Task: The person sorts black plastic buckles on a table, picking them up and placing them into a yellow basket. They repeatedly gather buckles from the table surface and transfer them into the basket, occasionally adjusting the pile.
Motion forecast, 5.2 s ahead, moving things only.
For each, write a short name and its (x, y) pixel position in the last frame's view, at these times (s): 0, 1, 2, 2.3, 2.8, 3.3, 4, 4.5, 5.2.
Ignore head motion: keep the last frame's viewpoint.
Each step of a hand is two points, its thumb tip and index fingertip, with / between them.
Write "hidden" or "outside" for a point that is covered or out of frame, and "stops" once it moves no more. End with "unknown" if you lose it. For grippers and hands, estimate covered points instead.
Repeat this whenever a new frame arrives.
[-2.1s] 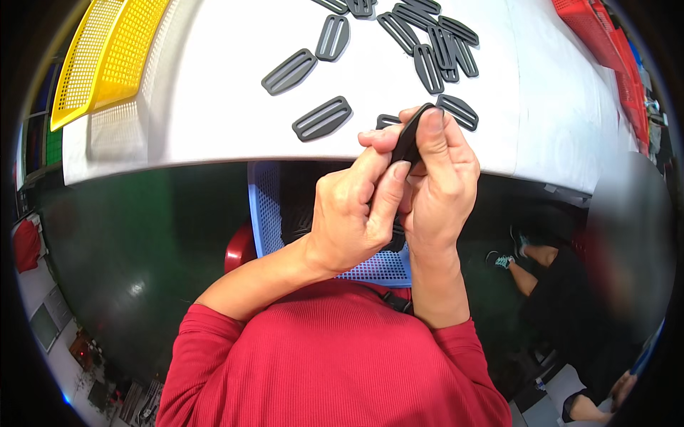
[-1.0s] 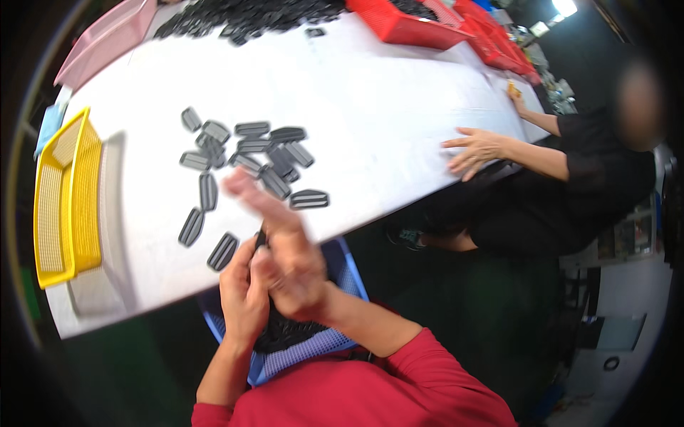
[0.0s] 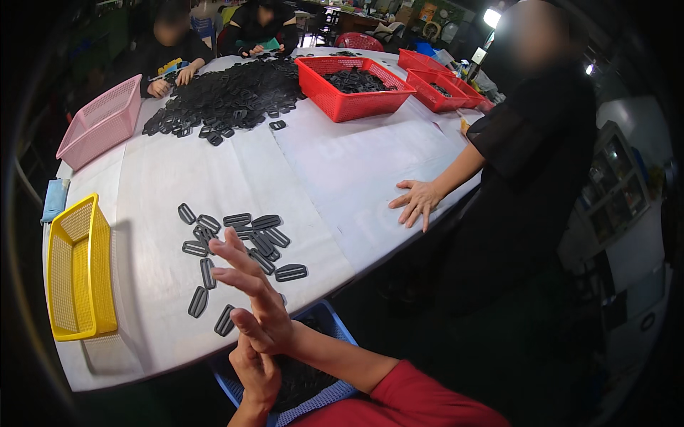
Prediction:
black plastic buckle: hidden (234, 306) hidden hidden (248, 282) (251, 284) (251, 284) (251, 284) hidden
black plastic buckle: (226, 320) (226, 320) (226, 320) (226, 320) (226, 320) (226, 320) (226, 320) (226, 320) (252, 317)
black plastic buckle: hidden hidden hidden hidden hidden hidden (218, 265) (227, 276) hidden
left hand: (260, 337)/(260, 322) (228, 317)/(231, 300) (257, 323)/(257, 302) (271, 329)/(266, 304) (237, 296)/(233, 290) (188, 292)/(185, 285) (200, 303)/(198, 295) (190, 298)/(191, 289) (250, 330)/(248, 296)
right hand: (235, 319)/(212, 270) (269, 223)/(264, 194) (232, 253)/(228, 227) (240, 243)/(244, 219) (292, 224)/(289, 214) (272, 287)/(265, 278) (228, 267)/(223, 264) (231, 260)/(225, 255) (273, 345)/(262, 306)

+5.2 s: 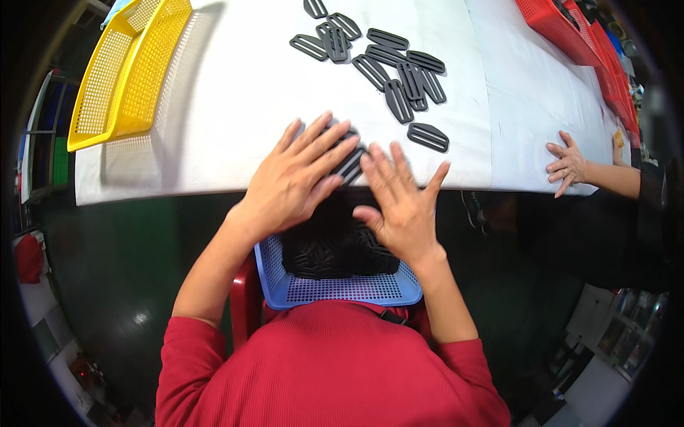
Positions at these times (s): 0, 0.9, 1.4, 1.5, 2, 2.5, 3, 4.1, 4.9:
black plastic buckle: (371, 72) (371, 72) (358, 111) (355, 114) stops
black plastic buckle: (410, 80) (412, 79) (417, 87) (415, 85) (400, 109) stops
black plastic buckle: (386, 56) (386, 56) (386, 56) (386, 56) (391, 66) (379, 71) (390, 85) (380, 81) (380, 81)
black plastic buckle: (425, 61) (425, 61) (425, 61) (425, 61) (425, 61) (425, 54) (436, 57) (442, 50) (442, 50)
left hand: (331, 180)/(355, 136) (340, 116)/(358, 92) (333, 122)/(353, 99) (336, 117)/(350, 95) (383, 81)/(393, 64) (370, 88)/(384, 73) (381, 93)/(391, 82) (380, 37)/(384, 30) (374, 59)/(382, 46)
right hand: (349, 211)/(364, 158) (407, 92)/(419, 81) (415, 106)/(424, 94) (412, 104)/(421, 88) (416, 90)/(421, 79) (421, 59)/(423, 51) (438, 62)/(440, 51) (435, 92)/(439, 84) (443, 90)/(447, 83)

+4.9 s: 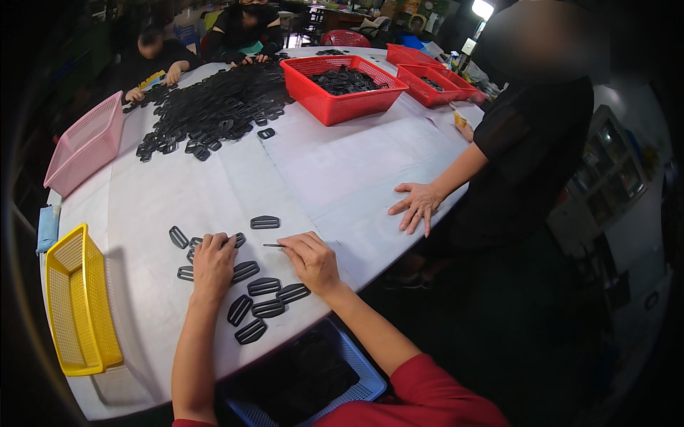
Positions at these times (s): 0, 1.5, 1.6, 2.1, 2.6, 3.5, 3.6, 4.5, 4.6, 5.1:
black plastic buckle: (202, 245) (202, 245) (202, 245) (202, 245) (202, 245) (202, 245) hidden hidden hidden (253, 261)
black plastic buckle: (205, 263) (205, 263) (205, 263) (205, 263) (205, 263) (207, 265) (210, 265) (240, 265) (249, 273) (264, 293)
black plastic buckle: (187, 273) (187, 273) (187, 273) (187, 273) (187, 273) (201, 266) (202, 268) (219, 280) (219, 280) (224, 284)
left hand: (234, 252)/(233, 238) (248, 320)/(246, 295) (246, 329)/(243, 305) (255, 351)/(255, 329) (265, 369)/(269, 356) (191, 231)/(194, 215) (191, 243)/(198, 225) (225, 290)/(218, 275) (225, 290)/(218, 275) (227, 285)/(225, 280)
right hand: (284, 249)/(283, 242) (270, 313)/(255, 297) (266, 323)/(252, 305) (275, 343)/(263, 329) (286, 364)/(276, 354) (208, 261)/(209, 226) (197, 273)/(197, 240) (237, 267)/(241, 261) (243, 272)/(247, 266) (257, 278)/(260, 274)

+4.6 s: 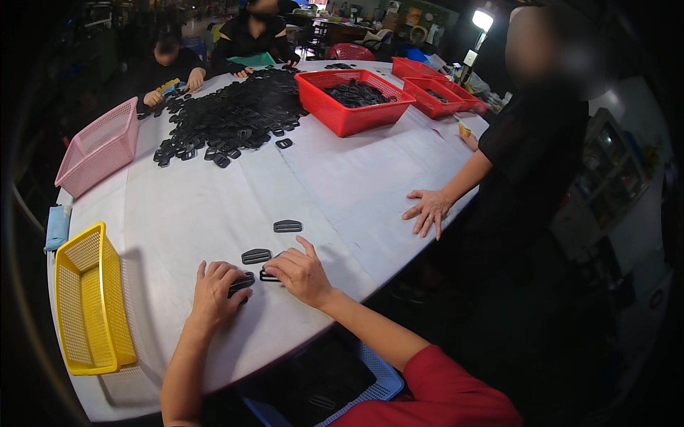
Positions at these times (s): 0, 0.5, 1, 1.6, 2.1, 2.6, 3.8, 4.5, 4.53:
black plastic buckle: (273, 274) (286, 294) stops
black plastic buckle: (242, 282) (247, 286) (259, 315) stops
left hand: (246, 292)/(240, 277) (250, 287)/(247, 282) (268, 316)/(262, 311) (269, 326)/(264, 311) stops
right hand: (266, 275)/(269, 269) (280, 279)/(283, 276) (283, 274)/(287, 272) stops

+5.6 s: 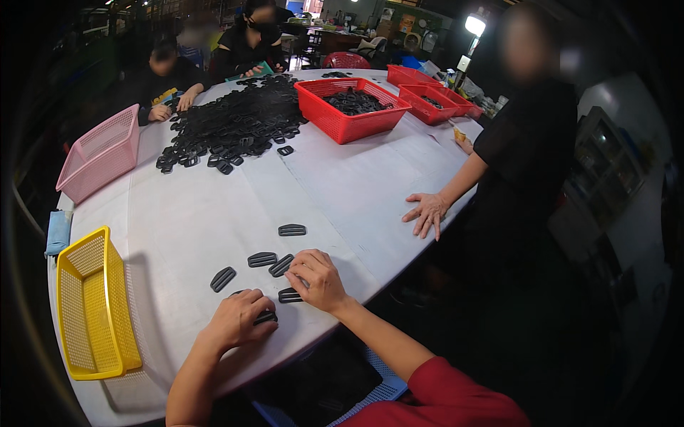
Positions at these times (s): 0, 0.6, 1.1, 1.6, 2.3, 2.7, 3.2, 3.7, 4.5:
blue plastic basket: (325, 382) (325, 382) (325, 382) (325, 382) (325, 382) (347, 410) outside (290, 253) (261, 170)
left hand: (274, 326)/(270, 312) (274, 327)/(270, 312) (274, 328)/(269, 314) (212, 261)/(212, 249) (280, 391)/(269, 375) (295, 424)/(276, 403) outside/(258, 396) (229, 309)/(214, 275) (227, 295)/(222, 282)
right hand: (290, 274)/(294, 274) (291, 273)/(295, 272) (293, 272)/(295, 272) (285, 238)/(284, 217) (333, 364)/(322, 348) (377, 355)/(372, 331) (421, 329)/(412, 298) (357, 224)/(346, 196) (335, 219)/(337, 214)

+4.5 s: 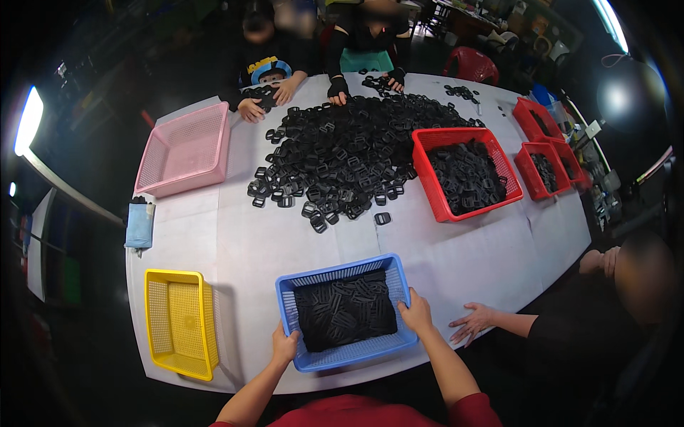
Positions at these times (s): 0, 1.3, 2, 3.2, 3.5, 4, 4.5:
blue plastic basket: (345, 312) (402, 293) (533, 230) (551, 229) (548, 224) (556, 216) (556, 216)
left hand: (295, 333)/(293, 318) (358, 338)/(359, 324) (495, 266)/(482, 246) (432, 298)/(431, 273) unknown
right hand: (399, 302)/(404, 294) (391, 350)/(406, 334) (527, 275)/(529, 266) (551, 256)/(553, 254) (553, 251)/(555, 248) (555, 211)/(568, 208) (404, 216)/(407, 202)

